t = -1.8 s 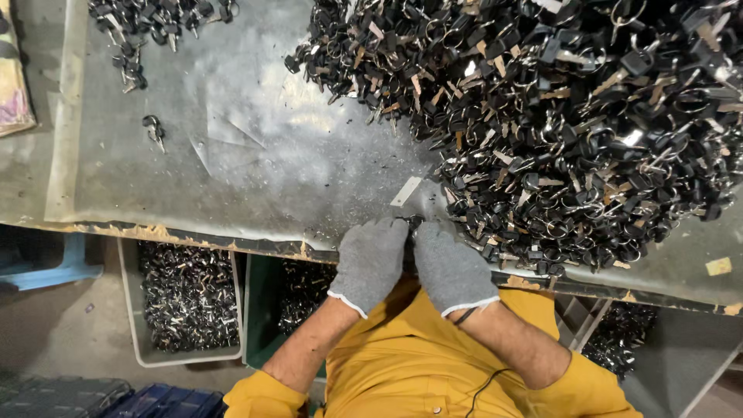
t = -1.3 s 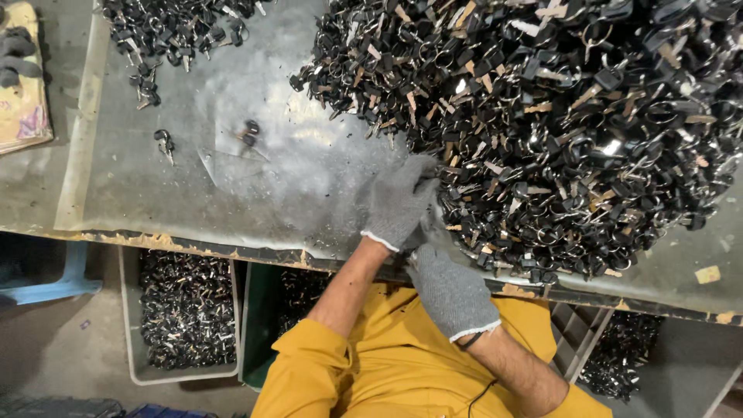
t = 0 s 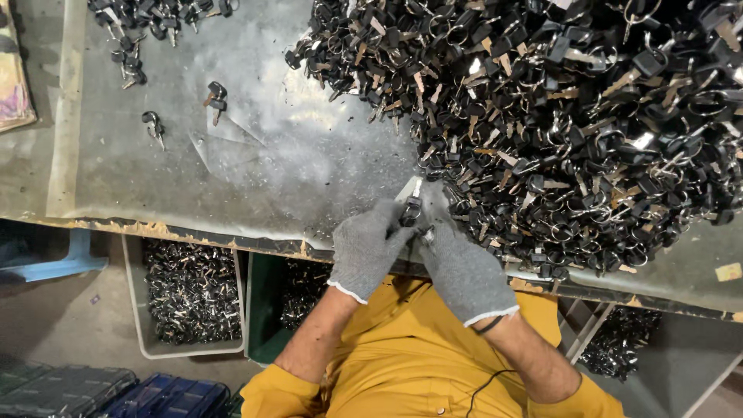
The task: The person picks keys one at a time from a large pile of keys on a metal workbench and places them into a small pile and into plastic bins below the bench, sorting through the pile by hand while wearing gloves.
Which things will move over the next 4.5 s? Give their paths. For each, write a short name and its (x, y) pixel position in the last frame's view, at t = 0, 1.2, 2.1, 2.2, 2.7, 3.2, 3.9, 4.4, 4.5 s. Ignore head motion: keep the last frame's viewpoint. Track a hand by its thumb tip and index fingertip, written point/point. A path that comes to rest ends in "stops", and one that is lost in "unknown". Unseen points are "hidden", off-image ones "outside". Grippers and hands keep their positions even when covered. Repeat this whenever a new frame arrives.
black-headed keys on a ring: (411, 209) (422, 216) (416, 225) (410, 227) (419, 228) (429, 226) (423, 210) (413, 215) (411, 208)
left hand: (412, 228)/(398, 213) (403, 230)/(407, 217) (396, 226)/(405, 198) (399, 229)/(417, 213) (405, 234)/(400, 229) (404, 236)/(395, 237) (405, 219)/(409, 205) (397, 240)/(393, 215) (398, 238)/(396, 235)
right hand: (421, 249)/(436, 192) (424, 230)/(439, 222) (423, 242)/(442, 224) (413, 226)/(432, 215) (430, 251)/(436, 216) (435, 236)/(444, 229) (429, 257)/(439, 199) (416, 248)/(430, 207) (423, 247)/(437, 216)

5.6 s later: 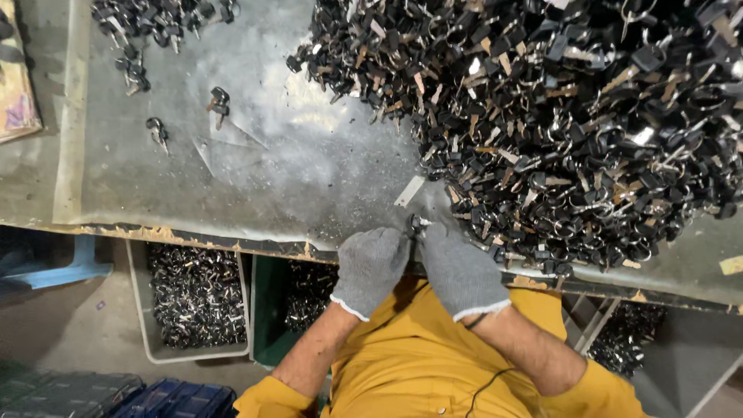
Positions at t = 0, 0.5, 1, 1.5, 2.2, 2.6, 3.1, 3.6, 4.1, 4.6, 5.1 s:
black-headed keys on a ring: (417, 225) (206, 141) stops
left hand: (407, 240)/(397, 245) (436, 181)/(433, 177) (416, 225)/(422, 210) (408, 236)/(406, 228) (408, 230)/(408, 228) (401, 233)/(403, 214) (401, 236)/(417, 222) (406, 237)/(398, 237) (405, 250)/(401, 254) (403, 234)/(394, 242) (407, 236)/(407, 227)
right hand: (430, 239)/(441, 235) (418, 250)/(433, 234) (429, 256)/(435, 218) (422, 252)/(437, 216) (427, 243)/(442, 230) (429, 234)/(426, 193) (428, 228)/(427, 187) (440, 258)/(454, 248) (436, 253)/(448, 228) (423, 268)/(431, 248) (429, 253)/(449, 241)

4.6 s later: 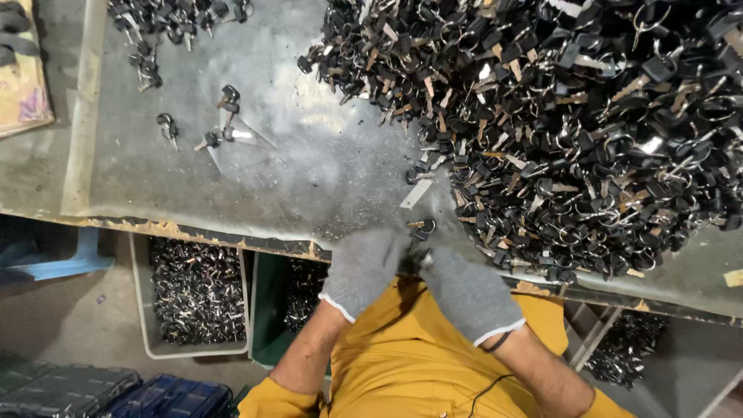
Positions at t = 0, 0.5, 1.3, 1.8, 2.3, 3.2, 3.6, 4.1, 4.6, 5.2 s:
black-headed keys on a ring: (423, 229) (432, 227) (424, 227) (208, 121) stops
black-headed keys on a ring: (417, 173) (417, 173) (417, 173) (413, 177) (426, 226) (416, 231) (417, 210) (423, 216) (428, 211) (416, 210)
left hand: (407, 236)/(397, 243) (411, 238)/(411, 229) (409, 240)/(408, 238) (417, 179)/(398, 185) (409, 238)/(407, 198) (417, 247)/(412, 229) (413, 220)/(419, 185) (403, 212)/(409, 201) (405, 228)/(409, 217) (405, 227)/(406, 204)
right hand: (427, 271)/(435, 251) (432, 256)/(452, 245) (440, 252)/(446, 244) (417, 253)/(434, 196) (428, 256)/(446, 213) (428, 255)/(445, 220) (419, 260)/(430, 231) (429, 246)/(447, 244) (429, 236)/(441, 233) (432, 234)/(441, 233)

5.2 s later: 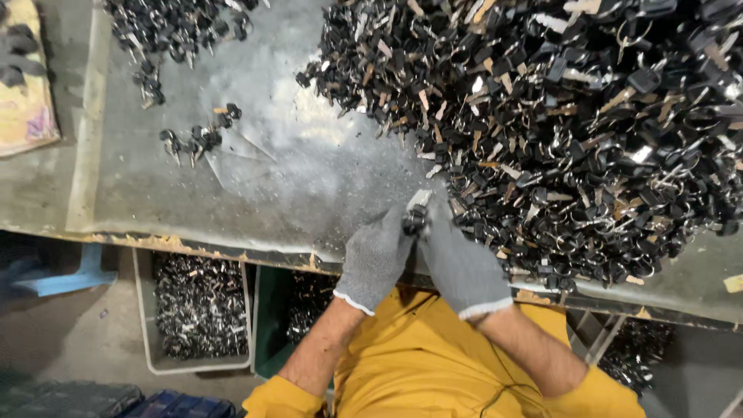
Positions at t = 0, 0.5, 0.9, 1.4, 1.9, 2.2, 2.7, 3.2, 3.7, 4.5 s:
black-headed keys on a ring: (416, 219) (422, 222) (424, 226) (434, 239) (207, 129) stops
tangled bunch of black-headed keys: hidden hidden hidden hidden hidden (432, 193) (420, 220) (416, 219) stops
left hand: (405, 237)/(405, 213) (402, 235)/(409, 220) (409, 244)/(404, 246) (415, 253)/(410, 257) (432, 161)/(438, 146) (434, 212)/(436, 202) (412, 244)/(414, 227) (408, 246)/(409, 237) (406, 243)/(409, 235) (408, 239)/(412, 231)
right hand: (432, 243)/(441, 242) (423, 244)/(443, 200) (430, 256)/(446, 247) (431, 258)/(445, 252) (426, 264)/(443, 205) (428, 264)/(435, 233) (429, 262)/(443, 228) (427, 260)/(435, 223) (433, 258)/(447, 212) (436, 242)/(446, 216)

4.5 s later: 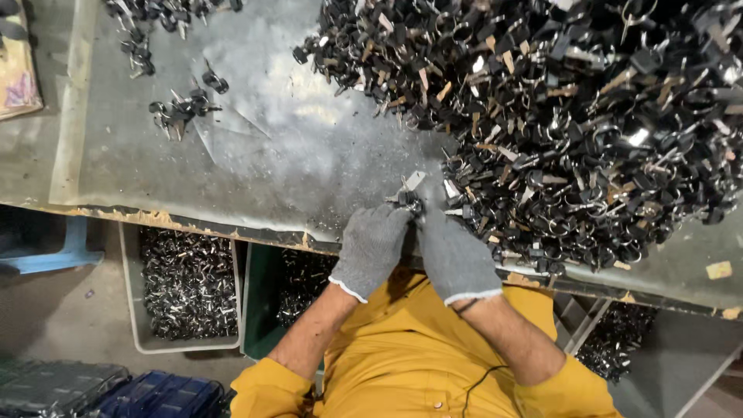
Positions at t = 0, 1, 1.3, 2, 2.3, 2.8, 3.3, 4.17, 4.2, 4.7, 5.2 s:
tangled bunch of black-headed keys: (407, 202) (413, 197) (411, 207) (396, 217) (412, 219) (418, 216) (396, 196) (411, 206) (409, 205) (416, 210) (415, 204)
left hand: (401, 223)/(406, 216) (393, 229)/(407, 212) (400, 233)/(396, 225) (401, 239)/(395, 239) (405, 216)/(408, 211) (411, 212)/(412, 203) (391, 225)/(390, 222) (399, 221)/(387, 205) (401, 224)/(388, 210) (407, 194)/(419, 179) (396, 225)/(400, 211)
right hand: (429, 227)/(440, 202) (417, 232)/(425, 232) (418, 243)/(436, 228) (413, 265)/(428, 252) (395, 279)/(405, 266) (391, 290)/(398, 281) (408, 240)/(422, 226) (416, 244)/(435, 231) (420, 245)/(440, 232) (408, 251)/(423, 249) (410, 239)/(422, 233)

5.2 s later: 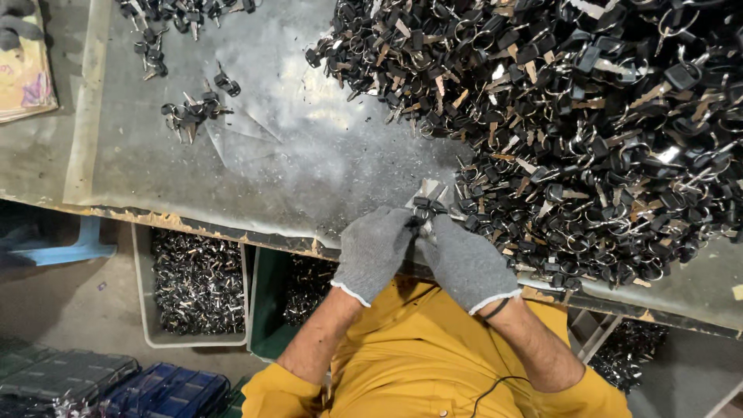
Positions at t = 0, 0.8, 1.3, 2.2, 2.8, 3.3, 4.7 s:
tangled bunch of black-headed keys: (426, 209) (423, 208) (424, 209) (424, 216) (429, 213) (423, 209) (418, 221)
left hand: (406, 230)/(411, 216) (404, 229)/(408, 221) (402, 233)/(412, 219) (407, 246)/(401, 248) (416, 217)/(425, 187) (401, 237)/(407, 227) (405, 238)/(401, 238)
right hand: (420, 245)/(432, 238) (428, 235)/(441, 233) (428, 236)/(437, 238) (423, 248)/(436, 244) (399, 274)/(410, 259) (425, 242)/(440, 228) (436, 251)/(441, 246)

